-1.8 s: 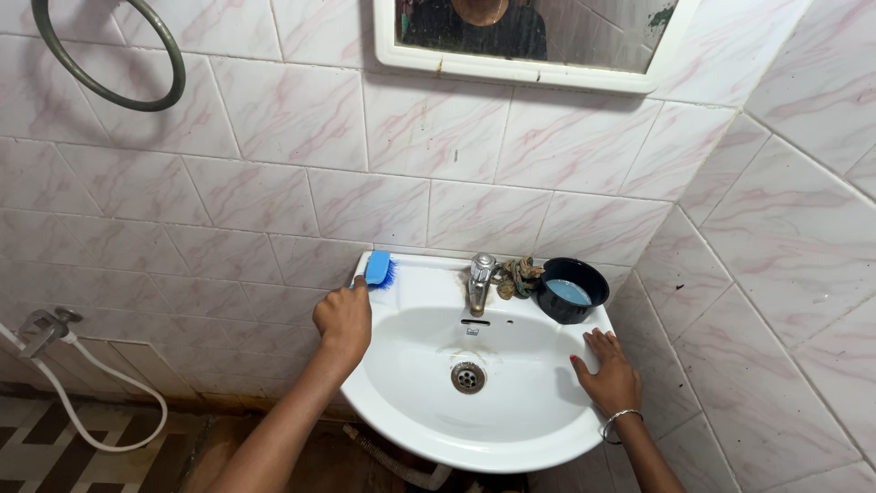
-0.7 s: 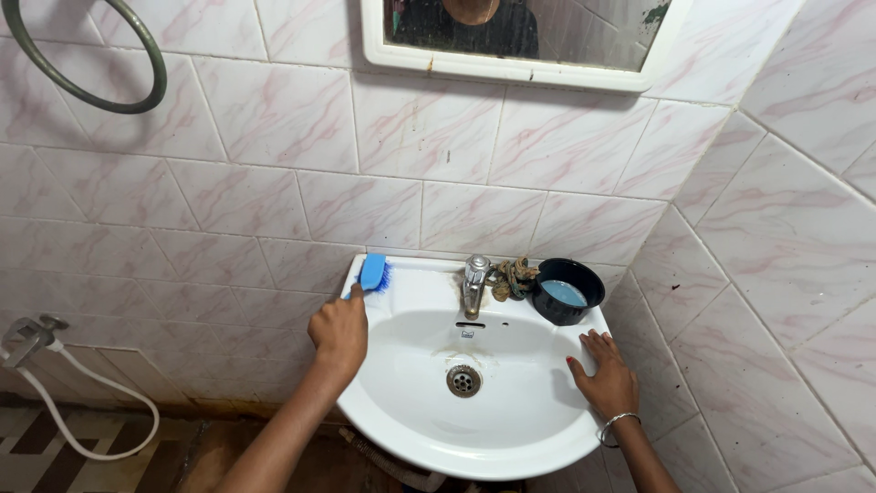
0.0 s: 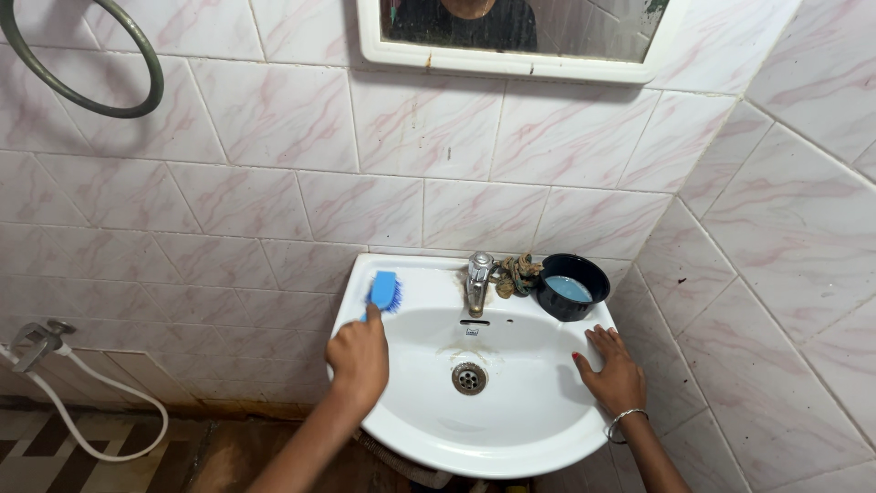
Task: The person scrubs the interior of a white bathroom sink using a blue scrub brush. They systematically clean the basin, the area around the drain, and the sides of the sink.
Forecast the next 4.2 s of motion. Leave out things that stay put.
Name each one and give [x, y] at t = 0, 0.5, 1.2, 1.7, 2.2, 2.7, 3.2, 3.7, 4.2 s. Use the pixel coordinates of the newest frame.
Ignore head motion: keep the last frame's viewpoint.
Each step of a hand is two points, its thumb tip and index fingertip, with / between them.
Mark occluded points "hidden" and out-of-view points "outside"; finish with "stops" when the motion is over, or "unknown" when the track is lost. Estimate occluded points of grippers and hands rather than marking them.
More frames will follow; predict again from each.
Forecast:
blue scrub brush: [378, 301] [369, 288] [411, 359] [360, 294] [430, 280] [371, 275] [454, 271] [366, 286] [374, 287]
left hand: [364, 339]/[366, 304] [348, 319]/[352, 289] [361, 404]/[382, 363] [357, 310]/[343, 306] [414, 303]/[416, 286] [353, 283]/[347, 282] [433, 286]/[436, 287] [351, 303]/[351, 299] [361, 308]/[357, 294]

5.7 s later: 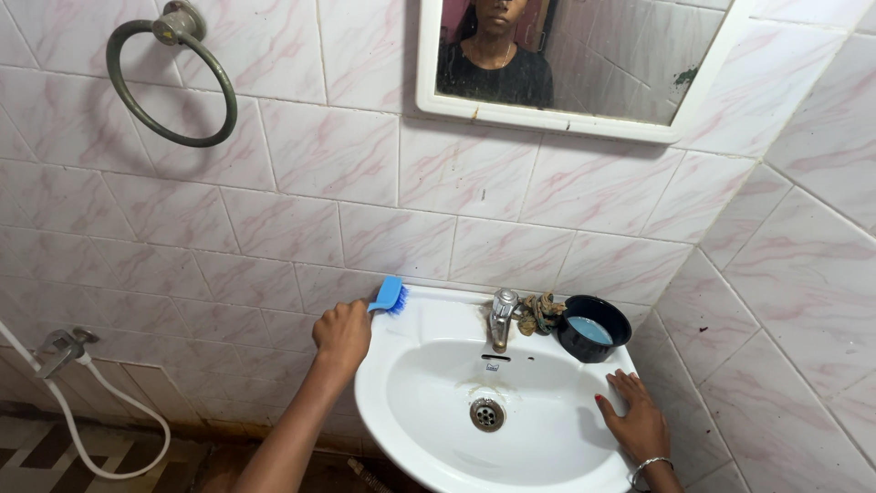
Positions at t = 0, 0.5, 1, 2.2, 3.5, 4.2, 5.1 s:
blue scrub brush: [378, 303] [374, 332] [368, 362] [388, 349] [415, 392] [441, 447] [423, 367]
left hand: [364, 312]/[359, 316] [357, 365]/[353, 336] [359, 403]/[354, 371] [390, 376]/[378, 367] [371, 341]/[364, 325] [382, 328]/[374, 324] [389, 321]/[366, 305]
right hand: [599, 398]/[610, 377] [597, 402]/[609, 380] [598, 399]/[610, 378] [563, 410]/[562, 382] [445, 408]/[446, 397] [482, 452]/[470, 434] [443, 384]/[443, 370]

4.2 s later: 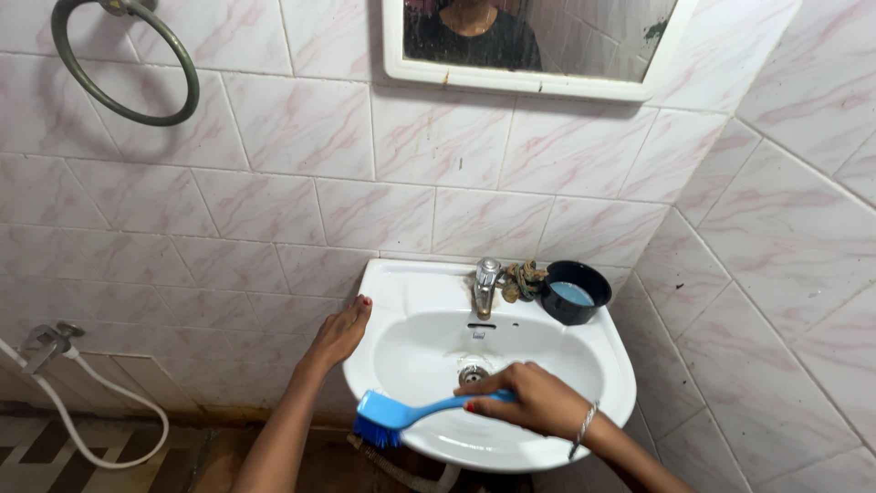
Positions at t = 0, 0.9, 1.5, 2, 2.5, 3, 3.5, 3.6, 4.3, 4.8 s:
blue scrub brush: [427, 408] [408, 335] [399, 279] [428, 273] [475, 281] [406, 279] [412, 275] [420, 275] [449, 275] [412, 276]
left hand: [367, 300]/[360, 298] [374, 293]/[351, 280] [405, 328]/[366, 286] [387, 333]/[374, 296] [391, 335]/[378, 301] [392, 332]/[378, 297] [394, 328]/[379, 294] stops
right hand: [466, 410]/[455, 395] [429, 350]/[429, 337] [405, 291]/[411, 284] [439, 275]/[445, 271] [489, 283]/[492, 279] [416, 287]/[419, 280] [425, 285]/[425, 274] [437, 289]/[436, 279] [462, 285]/[462, 277] [425, 287]/[424, 275]

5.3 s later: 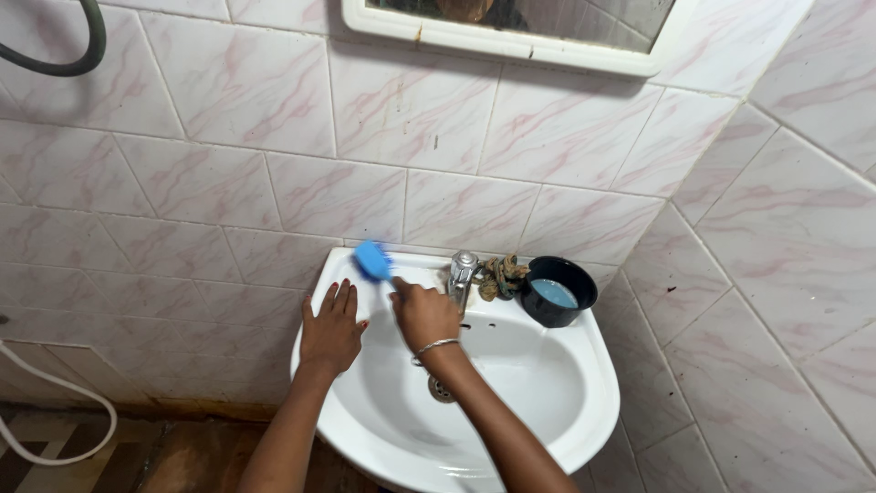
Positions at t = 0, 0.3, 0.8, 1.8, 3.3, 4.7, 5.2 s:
blue scrub brush: [385, 275] [423, 278] [370, 269] [394, 303] [381, 357] [473, 378] [520, 383]
left hand: [362, 321]/[351, 286] [367, 321]/[354, 288] [367, 318]/[360, 286] [365, 309]/[325, 268] [344, 286]/[337, 278] [369, 324]/[356, 283] [374, 320]/[365, 282]
right hand: [392, 294]/[395, 282] [430, 302]/[432, 289] [382, 284]/[387, 271] [413, 318]/[413, 303] [409, 388]/[407, 364] [485, 393]/[490, 384] [533, 404]/[541, 392]

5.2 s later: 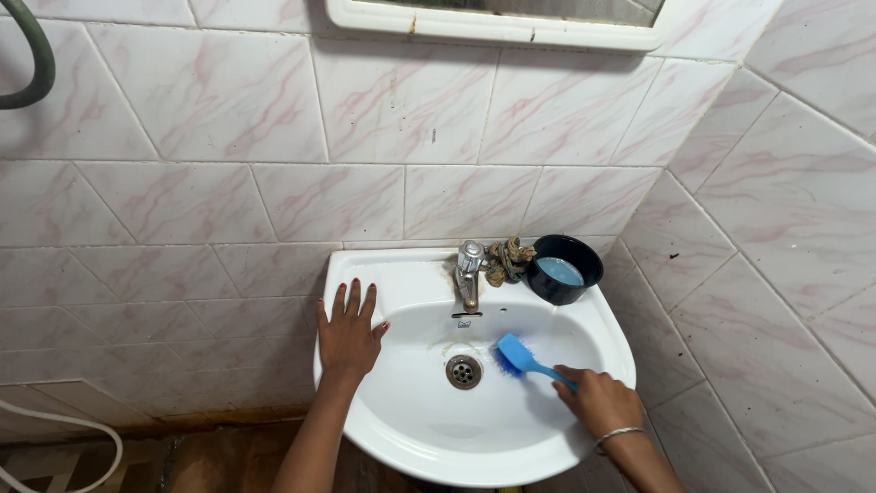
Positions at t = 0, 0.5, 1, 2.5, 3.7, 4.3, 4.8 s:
blue scrub brush: [539, 368] [430, 370] [491, 346] [444, 350] [499, 350] [551, 342] [555, 349]
right hand: [555, 388]/[560, 374] [476, 401]/[451, 376] [525, 370]/[508, 347] [483, 376]/[466, 356] [522, 370]/[510, 352] [577, 369]/[564, 340] [579, 373]/[564, 349]

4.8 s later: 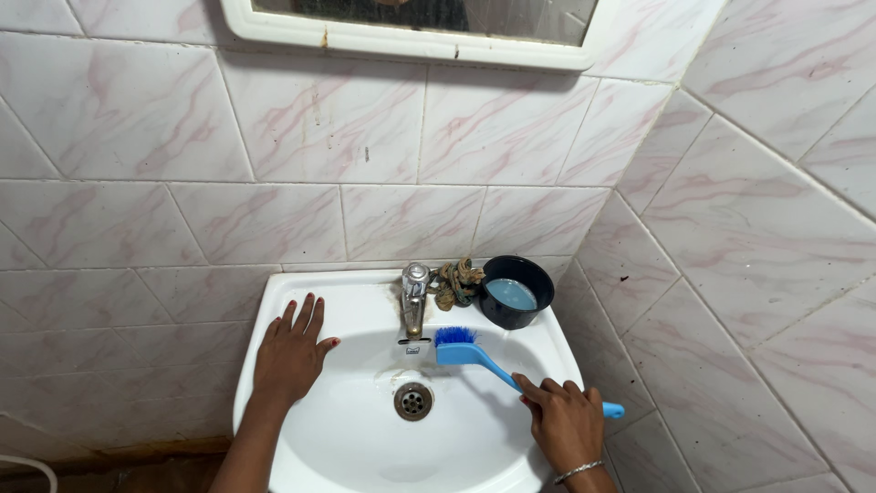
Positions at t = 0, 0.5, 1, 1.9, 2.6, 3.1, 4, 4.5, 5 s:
blue scrub brush: [502, 374] [433, 370] [398, 379] [400, 397] [437, 428] [437, 393] [460, 431] stops
left hand: [336, 338]/[318, 300] [334, 336]/[317, 300] [338, 329]/[316, 295] [343, 327]/[317, 291] [341, 326]/[315, 292] [340, 326]/[315, 293] [342, 318]/[305, 288] [345, 318]/[307, 283] [345, 316]/[307, 280]
right hand: [525, 399]/[512, 374] [458, 394]/[445, 372] [431, 405]/[417, 383] [425, 395]/[429, 395] [466, 419]/[465, 420] [455, 400]/[459, 403] [494, 409]/[491, 419] [485, 417]/[478, 427] [488, 414]/[484, 425]

